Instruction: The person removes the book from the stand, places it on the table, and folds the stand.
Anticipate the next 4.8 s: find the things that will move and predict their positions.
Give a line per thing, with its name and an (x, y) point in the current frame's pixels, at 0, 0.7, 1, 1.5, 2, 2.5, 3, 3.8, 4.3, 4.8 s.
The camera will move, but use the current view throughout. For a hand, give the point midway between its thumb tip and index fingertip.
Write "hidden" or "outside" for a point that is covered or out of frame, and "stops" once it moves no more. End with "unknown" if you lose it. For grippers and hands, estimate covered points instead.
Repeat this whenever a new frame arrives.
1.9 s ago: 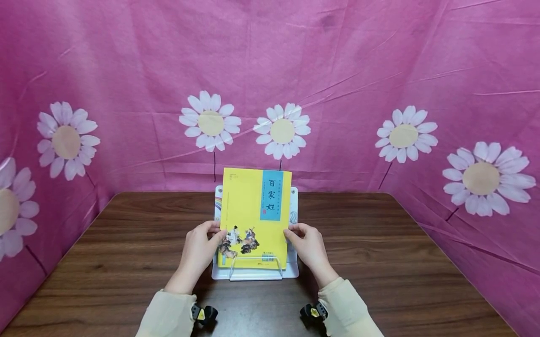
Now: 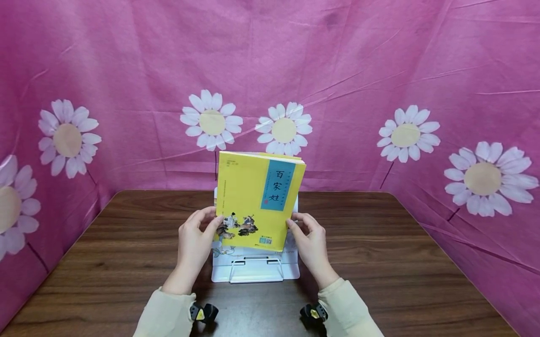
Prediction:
yellow book: (255, 203) (262, 200) (264, 199) (265, 200) (265, 200) (267, 202) (268, 203) (271, 209) (273, 212) (280, 217)
left hand: (223, 214) (226, 211) (228, 211) (229, 210) (229, 210) (232, 212) (234, 212) (239, 218) (242, 219) (250, 224)
right hand: (293, 220) (300, 215) (302, 214) (304, 213) (305, 213) (307, 215) (309, 214) (311, 216) (314, 216) (320, 219)

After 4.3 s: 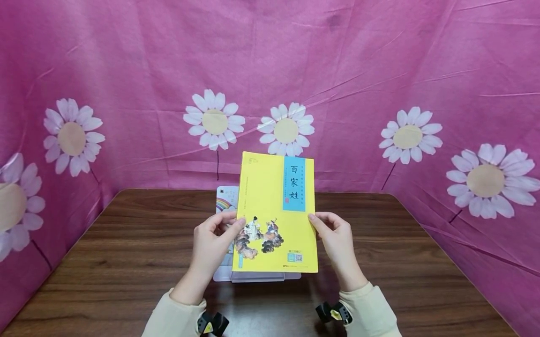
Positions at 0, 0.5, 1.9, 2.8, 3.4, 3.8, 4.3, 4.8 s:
yellow book: (277, 213) (283, 217) (297, 227) (299, 228) (300, 229) (304, 232) (308, 234) (315, 235)
left hand: (246, 219) (253, 224) (271, 236) (274, 238) (274, 238) (277, 239) (282, 242) (292, 247)
right hand: (317, 217) (323, 220) (334, 232) (336, 233) (336, 228) (339, 230) (344, 231) (350, 232)

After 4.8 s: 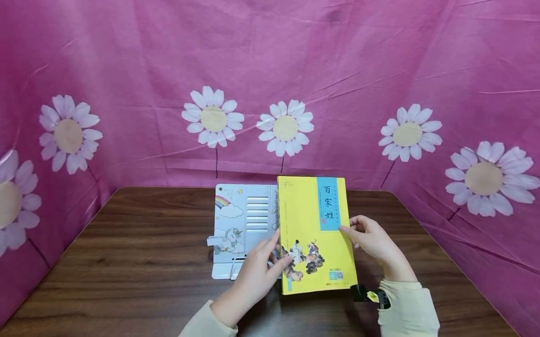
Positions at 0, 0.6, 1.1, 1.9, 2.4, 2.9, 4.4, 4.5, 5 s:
yellow book: (315, 233) (323, 236) (327, 235) (339, 234) (341, 234) (345, 239) (347, 248) stops
left hand: (291, 245) (299, 248) (304, 246) (318, 242) (321, 243) (327, 251) (329, 260) stops
right hand: (350, 230) (358, 235) (362, 235) (371, 233) (372, 234) (379, 233) (380, 241) (380, 242) (379, 246)

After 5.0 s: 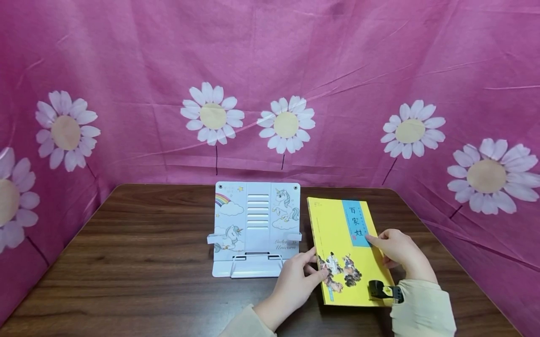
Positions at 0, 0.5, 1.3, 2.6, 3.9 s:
yellow book: (348, 250) (347, 252) (344, 256) (342, 259) (341, 263)
left hand: (329, 261) (330, 264) (327, 266) (329, 271) (326, 273)
right hand: (381, 244) (380, 246) (377, 251) (376, 254) (374, 256)

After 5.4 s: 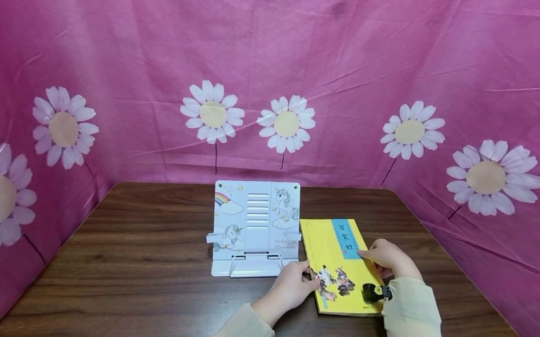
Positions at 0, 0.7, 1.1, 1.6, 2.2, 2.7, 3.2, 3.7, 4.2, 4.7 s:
left hand: (323, 275) (320, 275) (324, 273) (331, 266) (307, 236) (281, 219) (260, 210) (252, 206) stops
right hand: (374, 260) (374, 259) (374, 250) (368, 242) (361, 233) (361, 229) (358, 228) (353, 229) (339, 235) (339, 232)

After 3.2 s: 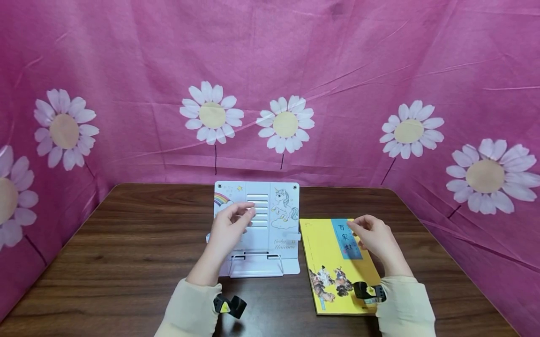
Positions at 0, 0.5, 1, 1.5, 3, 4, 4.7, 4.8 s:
left hand: (259, 210) (251, 207) (251, 208) (248, 207) (218, 201) (212, 203) (218, 205) (218, 205)
right hand: (357, 228) (353, 228) (339, 235) (339, 232) (320, 230) (306, 242) stops

